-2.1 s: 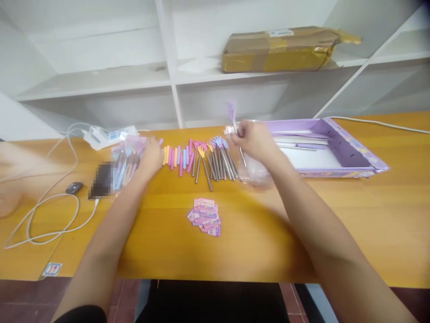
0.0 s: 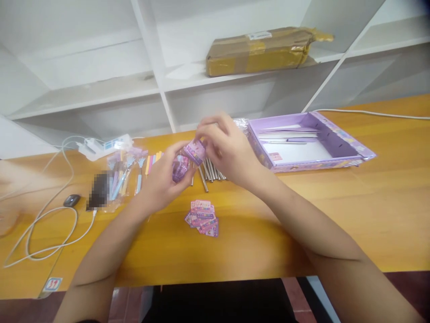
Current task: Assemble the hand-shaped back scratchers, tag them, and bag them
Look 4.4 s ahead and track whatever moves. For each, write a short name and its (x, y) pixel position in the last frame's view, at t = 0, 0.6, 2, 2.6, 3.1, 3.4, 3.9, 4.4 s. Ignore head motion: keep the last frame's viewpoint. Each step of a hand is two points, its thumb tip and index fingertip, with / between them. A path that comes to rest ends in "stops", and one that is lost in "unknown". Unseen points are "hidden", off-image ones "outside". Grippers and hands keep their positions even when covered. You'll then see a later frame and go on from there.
purple hand-shaped back scratcher: (175, 174) (161, 166) (218, 171) (217, 166) (212, 162) (210, 160) stops
purple handle grip: hidden hidden (212, 189) (213, 188) (208, 185) stops
pink printed tag: (195, 151) (217, 129) hidden hidden hidden hidden hidden hidden
clear plastic bag: (176, 172) (162, 165) (241, 122) (255, 73) (242, 143) (242, 149) stops
left hand: (193, 170)/(191, 144) (179, 162)/(179, 142) (208, 195)/(211, 180) (218, 193)/(216, 199) (215, 189)/(210, 197) (215, 186)/(208, 196) stops
right hand: (210, 143)/(195, 142) (219, 136)/(222, 142) (241, 93)/(239, 117) (230, 164)/(217, 134) (239, 121)/(247, 124) (244, 139)/(251, 143) (228, 151)/(236, 147) (229, 150)/(235, 151)

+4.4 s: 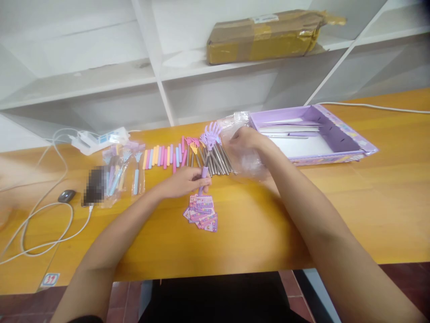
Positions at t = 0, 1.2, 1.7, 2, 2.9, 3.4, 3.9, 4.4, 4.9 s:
purple hand-shaped back scratcher: (208, 154) (242, 117) (249, 102) (219, 152) (218, 154) hidden hidden hidden hidden
purple handle grip: (203, 179) (159, 146) (151, 153) (146, 155) (146, 158) hidden hidden hidden hidden
clear plastic bag: (242, 145) (251, 147) (251, 147) hidden hidden hidden hidden hidden hidden
blue hand-shaped back scratcher: (136, 172) hidden hidden hidden (136, 164) (160, 188) (158, 187) (150, 180) (186, 178)
blue handle grip: (136, 182) hidden hidden hidden (134, 183) (138, 213) (132, 212) (130, 202) (173, 194)
pink printed tag: hidden hidden hidden hidden (143, 128) (194, 147) (192, 148) (200, 200) hidden
clear plastic bag: (137, 170) hidden hidden hidden (138, 163) (162, 186) (160, 185) (153, 178) (219, 132)
left hand: (212, 181)/(206, 190) (157, 151)/(158, 150) (152, 154)/(149, 147) (147, 151)/(143, 144) (147, 150)/(142, 134) (180, 179)/(188, 138) (178, 180)/(189, 144) (171, 170)/(165, 169) (190, 193)/(187, 193)
right hand: (228, 144)/(235, 145) (220, 109)/(245, 119) (240, 112)/(248, 118) (213, 147)/(214, 149) (207, 137)/(213, 144) (193, 152)/(189, 124) (199, 143)/(198, 146) (197, 192)/(201, 186) (228, 96)/(225, 117)

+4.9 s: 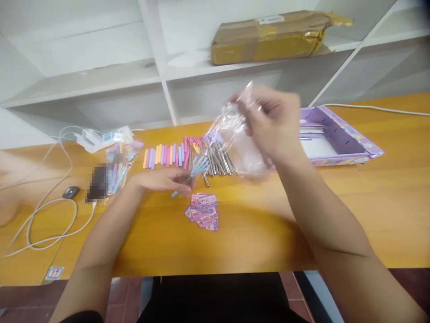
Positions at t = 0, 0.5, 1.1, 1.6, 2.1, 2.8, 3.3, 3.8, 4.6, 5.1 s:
blue hand-shaped back scratcher: (189, 176) (191, 172) (200, 154) (207, 151) (209, 155) (212, 150) (296, 99) (216, 143) (221, 162) (221, 162)
blue handle grip: (177, 191) (174, 188) (183, 165) (184, 158) (182, 158) (180, 152) (103, 114) (156, 150) (155, 157) hidden
clear plastic bag: (225, 130) (254, 76) (246, 136) (246, 136) (246, 136) hidden hidden hidden hidden hidden
blue hand-shaped back scratcher: hidden hidden hidden hidden hidden hidden hidden hidden (126, 164) (160, 194)
blue handle grip: hidden hidden hidden hidden hidden hidden hidden hidden (123, 180) (140, 219)
pink printed tag: hidden hidden hidden hidden hidden hidden hidden hidden (133, 130) (193, 149)
clear plastic bag: hidden hidden hidden hidden hidden hidden hidden hidden (127, 161) (163, 191)
left hand: (193, 191)/(190, 191) (194, 180)/(195, 185) (193, 166)/(192, 166) (186, 159)/(184, 165) (185, 158)/(179, 164) (182, 157)/(178, 158) (114, 118)/(117, 122) (157, 152)/(154, 144) (138, 137)/(131, 141) (193, 174)/(201, 152)
right hand: (234, 95)/(230, 115) (248, 86)/(243, 98) (218, 148)/(223, 148) (188, 150)/(202, 168) (184, 156)/(195, 172) (189, 151)/(206, 169) (259, 96)/(295, 113) (218, 139)/(219, 143) (217, 132)/(220, 139) (206, 144)/(195, 134)

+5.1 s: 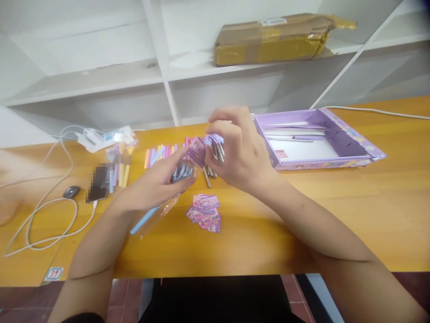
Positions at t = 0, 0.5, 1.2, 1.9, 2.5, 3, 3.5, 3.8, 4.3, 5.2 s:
blue hand-shaped back scratcher: (163, 196) (164, 194) (165, 191) (157, 183) (200, 174) (198, 167) (203, 155) (213, 148) (209, 151) (239, 126)
blue handle grip: (143, 221) (144, 219) (146, 215) (146, 208) (187, 193) (182, 183) (190, 162) (195, 157) (185, 153) (157, 138)
pink printed tag: (197, 151) (194, 146) (199, 151) (204, 195) (207, 200) hidden hidden hidden hidden hidden
clear plastic bag: (166, 193) (166, 192) (167, 191) (160, 181) (215, 151) (281, 71) (261, 119) (252, 141) stops
right hand: (210, 146)/(199, 135) (203, 153)/(197, 149) (213, 147)/(209, 149) (203, 192)/(210, 188) (230, 112)/(226, 128) (282, 69)/(282, 79) unknown

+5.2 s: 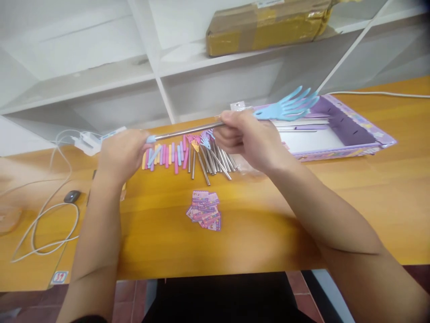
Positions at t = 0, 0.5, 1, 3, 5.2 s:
blue hand-shaped back scratcher: (232, 122) (212, 151) (201, 156) (212, 156) hidden
blue handle grip: (149, 140) (185, 157) (177, 156) hidden (133, 165)
yellow hand-shaped back scratcher: (122, 171) (122, 171) hidden (130, 166) (176, 191)
clear plastic bag: hidden hidden hidden (135, 156) (187, 178)
left hand: (150, 147)/(146, 147) (186, 162)/(182, 161) (181, 157)/(168, 161) (146, 148)/(156, 138) (197, 188)/(189, 191)
right hand: (215, 108)/(242, 129) (185, 146)/(179, 156) (176, 149)/(201, 163) (204, 134)/(208, 135) unknown

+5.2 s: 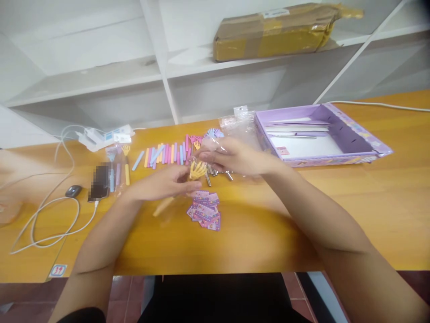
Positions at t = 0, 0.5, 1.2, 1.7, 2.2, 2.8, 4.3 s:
yellow hand-shaped back scratcher: (181, 187) (200, 180) (204, 162) (216, 149) (211, 152) (204, 153) (212, 161)
clear plastic bag: (191, 175) (277, 94) (260, 123) (239, 134) stops
left hand: (201, 185)/(192, 188) (196, 201)/(195, 205) (197, 173)/(203, 177) (196, 159)/(192, 159) (184, 158)/(186, 159) (179, 157)/(177, 159) (183, 166)/(170, 172)

